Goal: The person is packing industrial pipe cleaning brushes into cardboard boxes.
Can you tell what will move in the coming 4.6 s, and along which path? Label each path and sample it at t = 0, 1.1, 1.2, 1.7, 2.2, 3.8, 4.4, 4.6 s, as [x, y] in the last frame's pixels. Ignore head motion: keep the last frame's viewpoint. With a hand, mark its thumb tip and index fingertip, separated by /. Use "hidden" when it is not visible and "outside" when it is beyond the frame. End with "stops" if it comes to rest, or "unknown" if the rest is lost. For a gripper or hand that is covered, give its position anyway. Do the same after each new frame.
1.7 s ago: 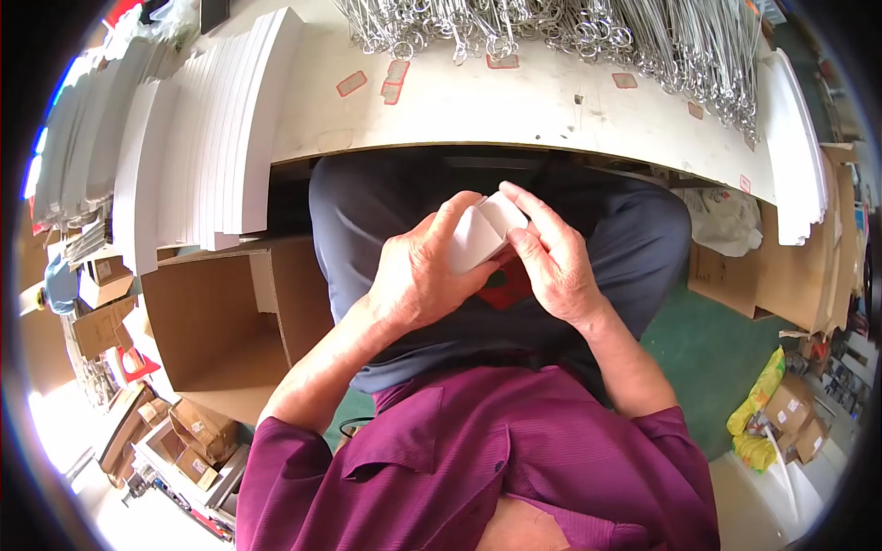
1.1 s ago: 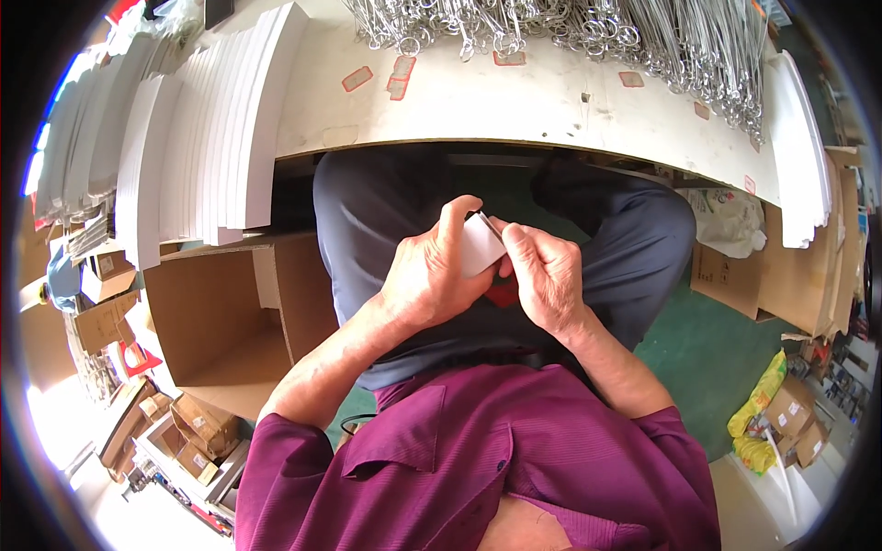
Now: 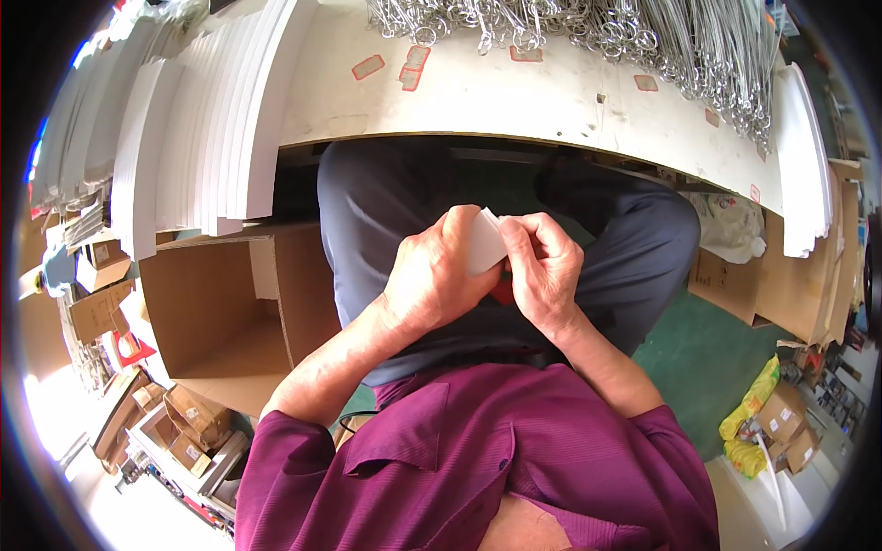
long white cardboard box: [482, 244] [293, 185] [236, 158] [150, 147] hidden hidden hidden hidden
long white cardboard box: hidden hidden hidden hidden hidden [789, 128] [779, 119] [743, 43]
left hand: [496, 261]/[474, 212] [299, 203]/[282, 185] [241, 179]/[227, 165] [167, 127]/[157, 125] [401, 82]/[400, 61] [103, 284]/[110, 268] [107, 245]/[126, 218] [103, 237]/[123, 206]
right hand: [505, 221]/[502, 230] [556, 133]/[553, 122] [570, 120]/[566, 111] [571, 117]/[570, 114] [706, 147]/[707, 144] [786, 163]/[793, 151] [759, 162]/[770, 142] [741, 170]/[758, 144]

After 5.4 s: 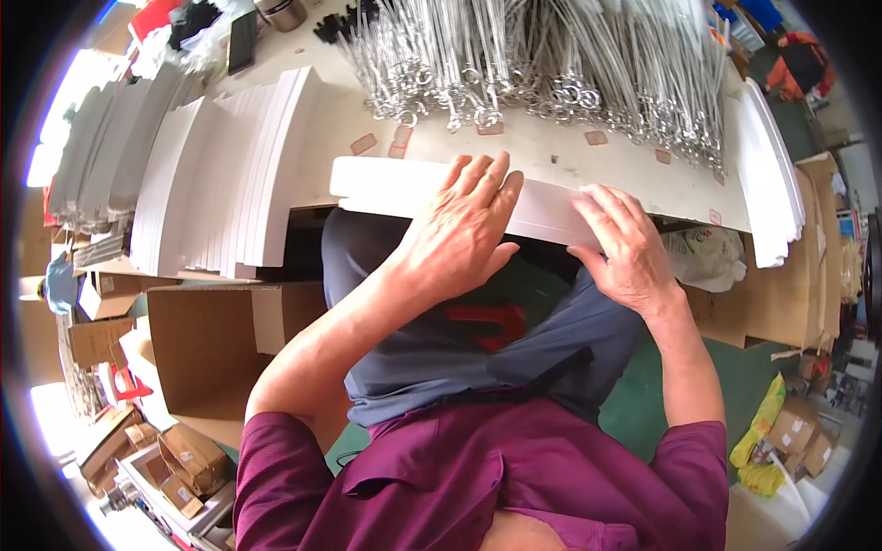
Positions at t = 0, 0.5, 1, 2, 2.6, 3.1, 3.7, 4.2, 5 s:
long white cardboard box: [496, 200] [470, 182] [466, 192] [469, 200] [464, 208] [468, 201] [502, 193] [487, 174] [485, 183]
left hand: [507, 242]/[514, 173] [503, 213]/[518, 150] [512, 222]/[531, 165] [515, 235]/[535, 174] [505, 230]/[524, 182] [525, 228]/[537, 184] [500, 223]/[506, 168] [500, 192]/[503, 147] [423, 215]/[407, 150]
right hand: [580, 249]/[580, 202] [590, 219]/[611, 179] [565, 216]/[578, 198] [581, 207]/[569, 213] [588, 210]/[567, 213] [548, 229]/[557, 178] [548, 217]/[554, 167] [542, 193]/[542, 153] [573, 213]/[586, 158]

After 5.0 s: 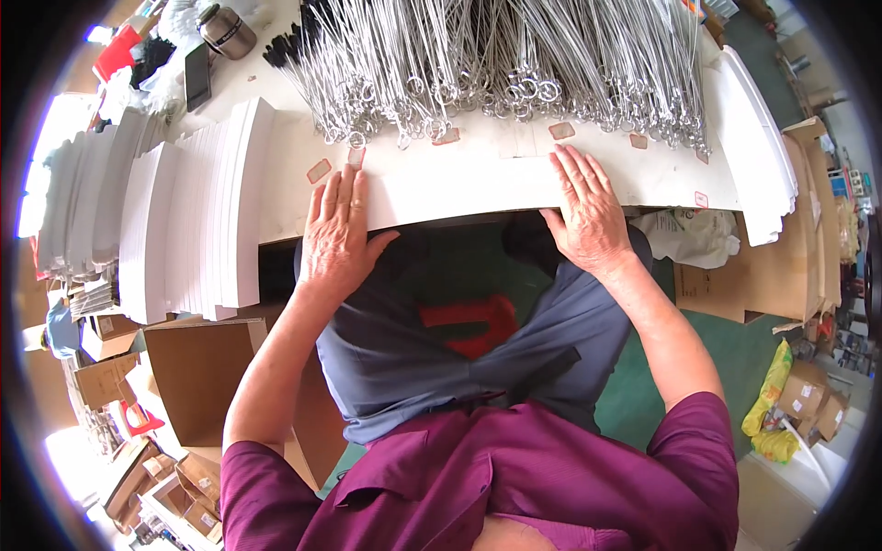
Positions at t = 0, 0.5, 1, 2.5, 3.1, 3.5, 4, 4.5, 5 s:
long white cardboard box: [448, 191] [444, 237] [425, 277] [442, 315] [453, 310] [453, 307] [454, 307] [448, 304] [444, 303]
left hand: [390, 231]/[362, 169] [426, 270]/[418, 217] [450, 297]/[426, 257] [468, 320]/[459, 284] [467, 320]/[446, 262] [464, 318]/[447, 282] [463, 320]/[449, 280] [458, 316]/[443, 273] [453, 319]/[438, 276]
right hand: [546, 209]/[553, 151] [555, 218]/[542, 179] [519, 251]/[530, 206] [467, 303]/[463, 292] [462, 296]/[466, 292] [465, 279]/[471, 286] [469, 274]/[473, 289] [458, 294]/[459, 272] [447, 309]/[450, 276]

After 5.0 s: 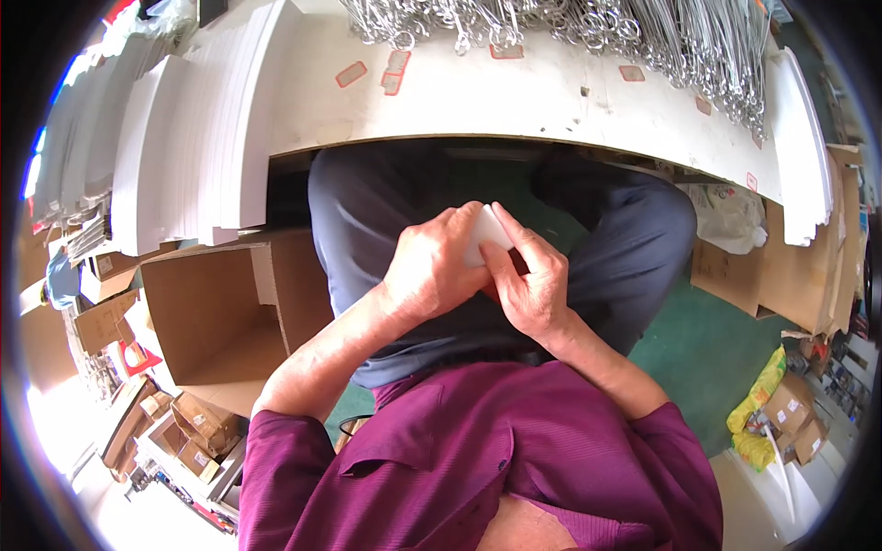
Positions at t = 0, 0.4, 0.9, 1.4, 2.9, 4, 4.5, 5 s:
long white cardboard box: [482, 238] [437, 226] [415, 131] [339, 98] [320, 82] stops
left hand: [488, 257]/[478, 208] [477, 244]/[465, 177] [443, 158]/[443, 93] [375, 125]/[339, 77] [374, 39]/[369, 35] unknown
right hand: [487, 245]/[494, 208] [562, 185]/[563, 153] [596, 134]/[604, 107] [595, 126]/[594, 119] [595, 127]/[595, 123] [385, 32]/outside outside outside

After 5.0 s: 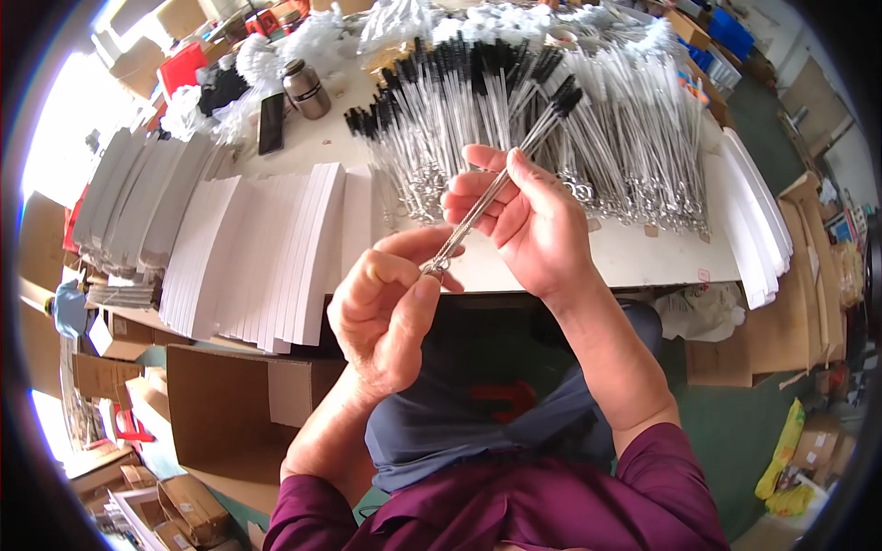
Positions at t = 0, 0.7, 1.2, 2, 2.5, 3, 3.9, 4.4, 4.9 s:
bunch of black-bristled wire brushes: [502, 179] [623, 254] [661, 241] [658, 240] [659, 239] [629, 209] [610, 187] [555, 269] [550, 289]
bunch of white-bristled wire brushes: hidden hidden hidden hidden hidden [641, 159] [621, 196] [550, 281] [540, 288]
left hand: [426, 276]/[425, 283] [565, 344]/[560, 352] [607, 229]/[600, 227] [614, 214]/[602, 210] [612, 226]/[612, 223] [629, 125]/[625, 126] [574, 70]/[591, 101] [514, 171]/[512, 179] [478, 204]/[471, 208]
right hand: [524, 151]/[472, 153] [632, 230]/[611, 222] [661, 233]/[643, 234] [658, 234]/[639, 234] [657, 236]/[639, 237] [631, 188]/[610, 193] [611, 178]/[584, 197] [565, 276]/[536, 295] [558, 298]/[535, 317]

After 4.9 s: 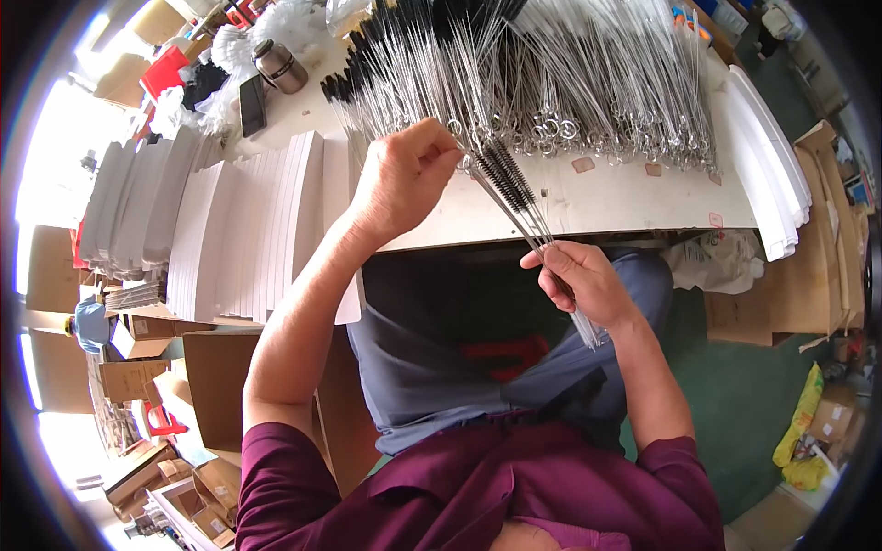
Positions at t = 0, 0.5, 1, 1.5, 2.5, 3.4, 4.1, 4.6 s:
long white cardboard box: [339, 214] [339, 214] [339, 221] [327, 226] [316, 195] [319, 214] [394, 252] [396, 329]
bunch of black-bristled wire brushes: [540, 237] [532, 251] [527, 262] [528, 269] [511, 295] [488, 300] [504, 307] [515, 311]
bunch of white-bristled wire brushes: [526, 237] [527, 253] [523, 264] [524, 271] [505, 300] [486, 307] [503, 312] [516, 315]
left hand: [451, 152]/[443, 157] [453, 206]/[455, 199] [376, 252]/[333, 243] [339, 271]/[331, 275] [344, 210]/[352, 182] [363, 220]/[390, 210] [495, 322]/[487, 305] [471, 339]/[476, 301]
right hand: [549, 247]/[527, 268] [536, 254]/[520, 278] [527, 262]/[518, 289] [529, 270]/[520, 296] [521, 303]/[516, 328] [495, 312]/[505, 333] [495, 276]/[508, 282] [484, 329]/[501, 316]

